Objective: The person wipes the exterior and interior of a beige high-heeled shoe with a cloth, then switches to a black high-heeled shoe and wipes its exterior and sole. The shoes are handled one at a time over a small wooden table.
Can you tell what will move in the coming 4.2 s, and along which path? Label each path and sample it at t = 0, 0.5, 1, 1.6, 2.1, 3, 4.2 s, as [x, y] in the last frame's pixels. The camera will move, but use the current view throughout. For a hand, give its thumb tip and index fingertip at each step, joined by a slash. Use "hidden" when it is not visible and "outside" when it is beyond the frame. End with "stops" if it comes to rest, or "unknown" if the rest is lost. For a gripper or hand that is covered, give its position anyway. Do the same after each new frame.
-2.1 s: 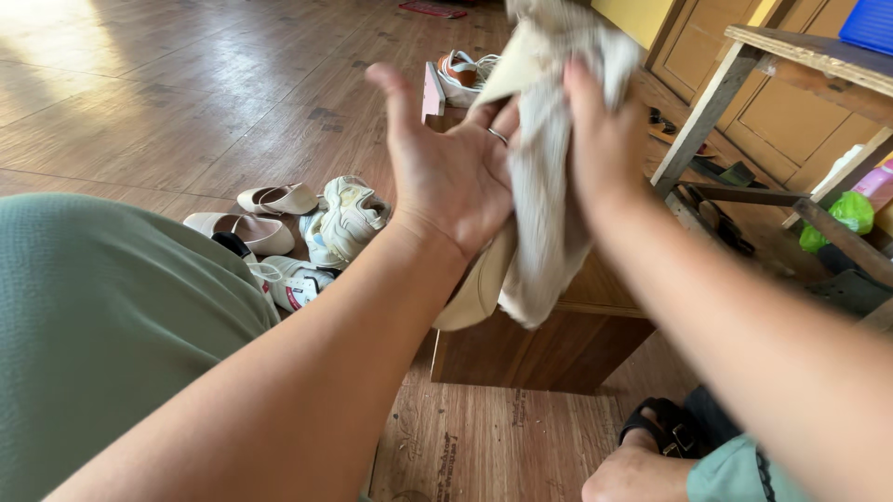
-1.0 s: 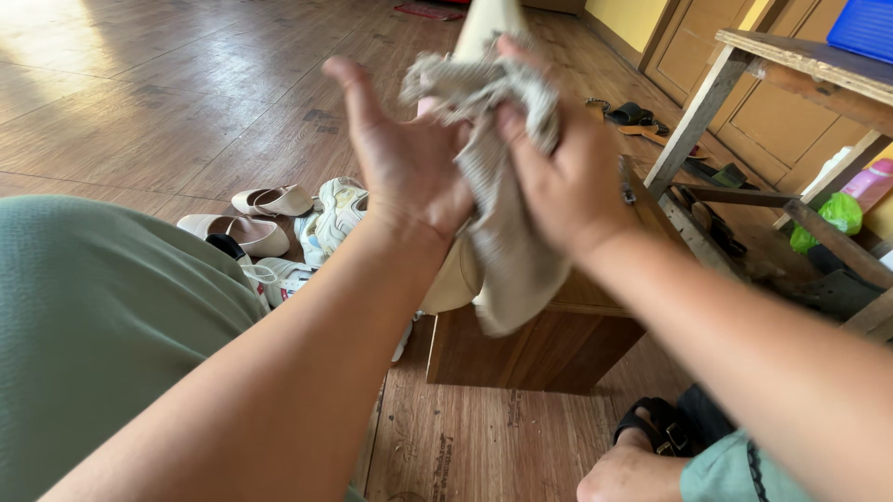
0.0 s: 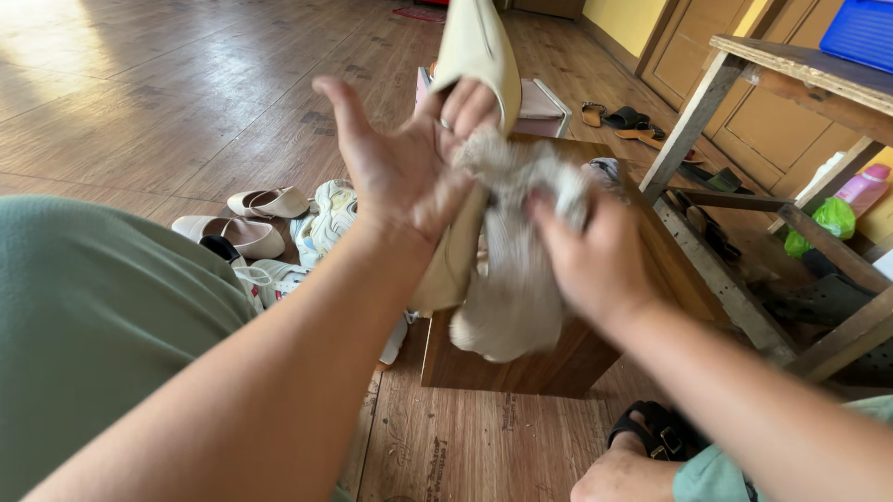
beige high-heeled shoe: [467, 223] [499, 22] [545, 27] [515, 207] [590, 140] [439, 149] [474, 160]
frayed off-white cloth: [513, 244] [503, 194] [531, 241] [552, 271] [582, 267] [486, 241] [517, 249]
left hand: [311, 74]/[475, 58] [335, 57]/[477, 32] [393, 29]/[512, 45] [631, 50]/[600, 26] [576, 210]/[558, 140] [447, 146]/[463, 163] [485, 157]/[481, 168]
right hand: [539, 195]/[532, 176] [554, 107]/[544, 101] [573, 110]/[538, 113] [586, 133]/[588, 130] [625, 153]/[613, 160] [469, 165]/[486, 131] [488, 142]/[491, 125]

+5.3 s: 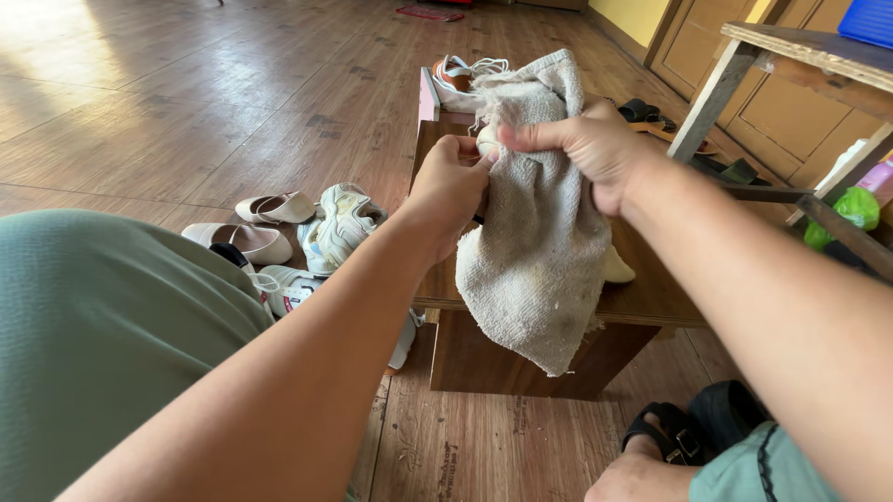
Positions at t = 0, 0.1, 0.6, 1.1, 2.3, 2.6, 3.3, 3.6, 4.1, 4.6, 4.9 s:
beige high-heeled shoe: [488, 144] [493, 141] [485, 139] [531, 137] [559, 27] [393, 148] [433, 198] [437, 198] [447, 205] [446, 204] [445, 181]
frayed off-white cloth: [534, 223] [535, 224] [525, 226] [559, 209] [595, 165] [547, 192] [544, 255] [548, 264] [557, 285] [548, 284] [550, 265]
left hand: [496, 154]/[485, 152] [495, 156]/[487, 150] [496, 146]/[484, 146] [524, 185]/[522, 202] [576, 61]/[568, 96] [550, 103]/[527, 110] [577, 178]/[540, 184] [571, 201]/[535, 203] [558, 233]/[534, 230] [563, 199]/[534, 209] [554, 185]/[539, 188]
right hand: [513, 136]/[519, 140] [515, 121]/[523, 123] [510, 137]/[513, 117] [603, 46]/[569, 100] outside [546, 52]/[561, 32] [544, 130]/[573, 113] [563, 136]/[579, 137] [576, 164]/[595, 161] [574, 152]/[581, 146] [616, 123]/[580, 137]

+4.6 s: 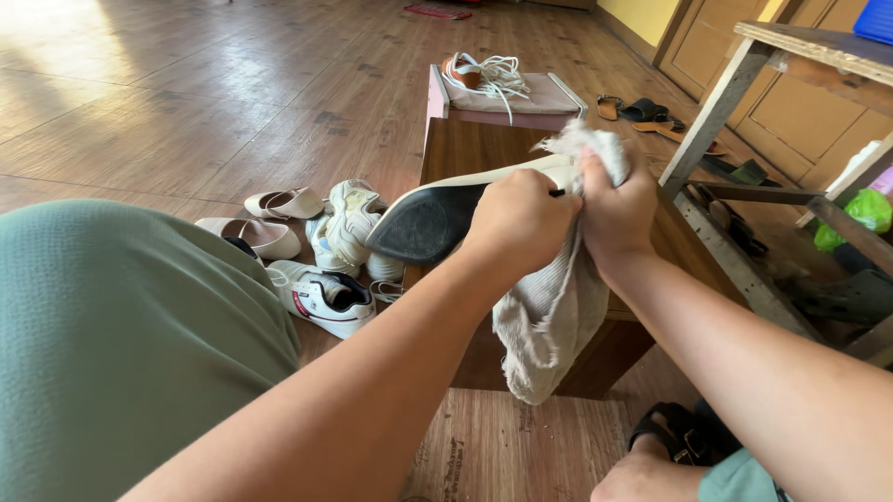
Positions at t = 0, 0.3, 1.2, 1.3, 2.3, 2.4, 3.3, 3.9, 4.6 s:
beige high-heeled shoe: [458, 204] [457, 181] [494, 207] [501, 219] [468, 133] [434, 159] [500, 235] [520, 218] [520, 233]
frayed off-white cloth: [555, 286] [558, 267] [616, 226] [617, 196] [525, 305] [495, 307] [569, 240] [599, 213] [569, 225]
left hand: [574, 202]/[545, 211] [565, 188]/[550, 190] [392, 125]/[439, 160] [404, 125]/[451, 161] [433, 129]/[487, 149] [403, 119]/[460, 145] [455, 127]/[517, 156] [495, 111]/[549, 148] [503, 120]/[524, 160]
right hand: [585, 155]/[592, 150] [629, 128]/[591, 141] [676, 74]/[640, 100] [668, 38]/[628, 59] [470, 197]/[438, 160] [485, 250]/[443, 227] unknown

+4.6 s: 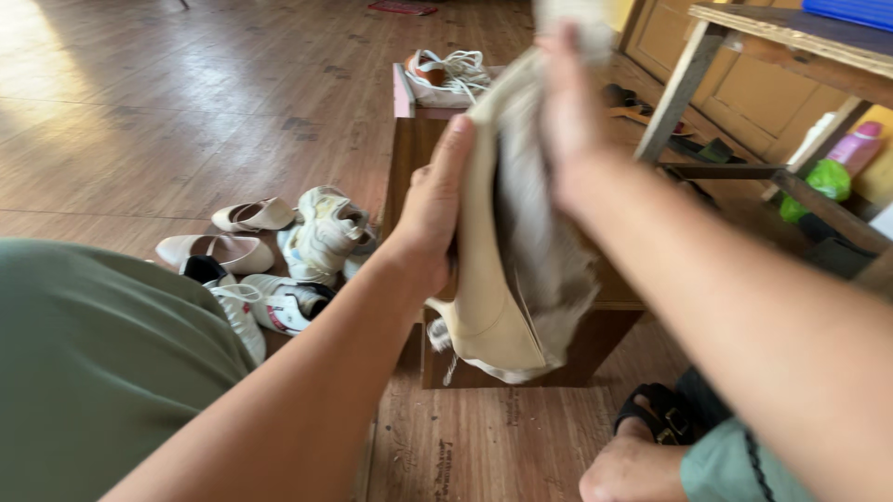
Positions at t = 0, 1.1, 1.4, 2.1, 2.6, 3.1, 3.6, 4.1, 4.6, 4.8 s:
beige high-heeled shoe: [486, 230] [389, 152] [361, 23] [443, 83] [413, 167] [401, 132] [413, 141] [458, 244] [450, 258] [466, 240]
frayed off-white cloth: [537, 216] [538, 281] [449, 265] [488, 277] [465, 293] [555, 272] [547, 269] [499, 233] [475, 250] [491, 189]
left hand: [453, 116]/[485, 154] [264, 63]/[324, 114] [321, 80]/[342, 127] [415, 104]/[387, 150] [321, 65]/[322, 135] [247, 115]/[351, 59] [242, 100]/[349, 54] [324, 71]/[414, 67] [330, 101]/[429, 109] [362, 109]/[442, 137]
right hand: [565, 40]/[536, 59] [583, 113]/[554, 127] [397, 120]/[428, 118] [454, 94]/[473, 97] [457, 177]/[495, 159] [664, 141]/[610, 136] [578, 89]/[549, 119] [405, 99]/[410, 69] [384, 134]/[389, 115] [409, 72]/[419, 56]

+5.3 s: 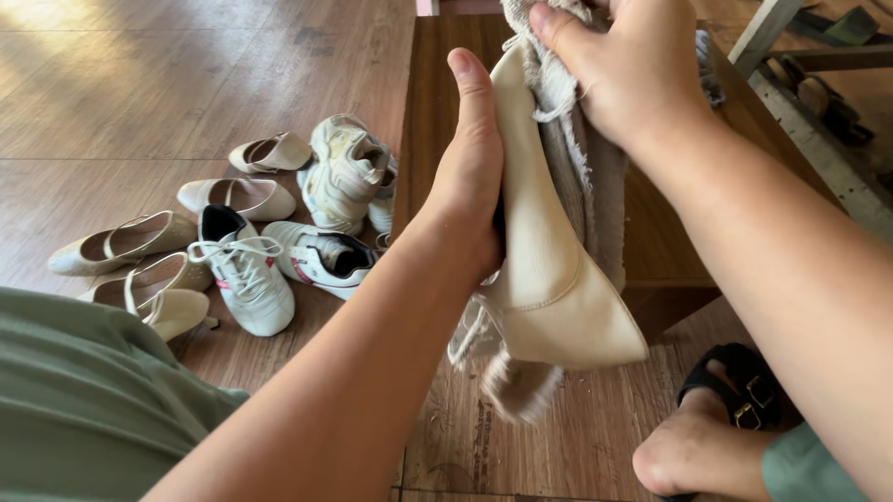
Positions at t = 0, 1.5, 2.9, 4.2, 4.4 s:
beige high-heeled shoe: [537, 223] [533, 255] [524, 172] [547, 173] [548, 168]
frayed off-white cloth: hidden [570, 236] [619, 179] [629, 232] [632, 234]
left hand: [449, 50]/[558, 84] [460, 133]/[533, 164] [420, 94]/[543, 107] [435, 105]/[598, 121] [436, 104]/[599, 111]

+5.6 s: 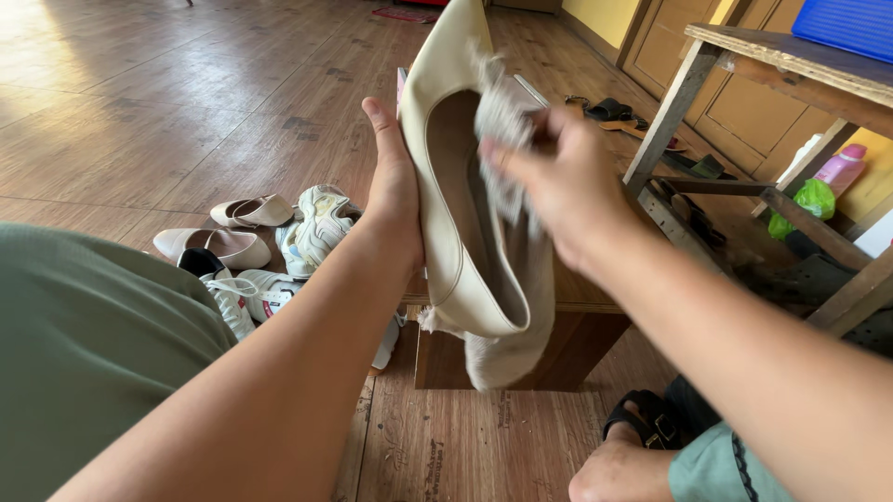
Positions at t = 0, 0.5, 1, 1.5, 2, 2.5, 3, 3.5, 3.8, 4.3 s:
beige high-heeled shoe: [455, 181] [441, 180] [343, 129] [212, 225] [124, 294] outside outside hidden hidden hidden
frayed off-white cloth: [519, 230] [494, 392] [502, 254] [417, 243] [389, 239] [395, 240] [529, 145] [491, 192] [453, 211] [308, 270]
left hand: [365, 102]/[457, 113] [356, 82]/[416, 129] [420, 157]/[424, 165] [276, 217]/[285, 219] [120, 281]/[139, 278] [259, 202]/[256, 211] [504, 170]/[484, 155] [479, 173]/[455, 153] [482, 236]/[466, 194] [481, 201]/[467, 161]
right hand: [486, 147]/[504, 132] [503, 271]/[488, 252] [456, 149]/[501, 127] [377, 104]/[411, 92] [363, 92]/[391, 92] [410, 80]/[429, 93] [629, 13]/[598, 24] [606, 163]/[601, 164] [572, 169]/[588, 169] [547, 163]/[554, 166]

